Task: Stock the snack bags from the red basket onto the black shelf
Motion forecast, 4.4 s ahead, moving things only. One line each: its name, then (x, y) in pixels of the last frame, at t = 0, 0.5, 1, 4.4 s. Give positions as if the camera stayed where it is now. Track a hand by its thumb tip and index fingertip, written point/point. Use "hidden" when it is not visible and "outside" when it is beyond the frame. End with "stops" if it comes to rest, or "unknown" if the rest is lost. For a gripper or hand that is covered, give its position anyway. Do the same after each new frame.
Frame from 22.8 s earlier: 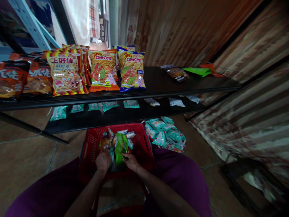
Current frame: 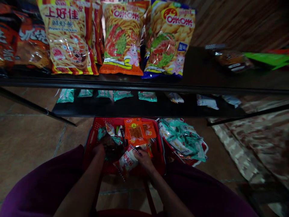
right hand: (133, 150)/(134, 155) (128, 158)/(129, 150) (151, 152)/(151, 151) (147, 159)/(145, 159)

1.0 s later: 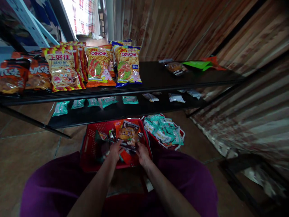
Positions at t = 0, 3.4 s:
left hand: (121, 142)/(119, 142) (121, 171)/(123, 167)
right hand: (137, 144)/(137, 144) (136, 153)/(135, 153)

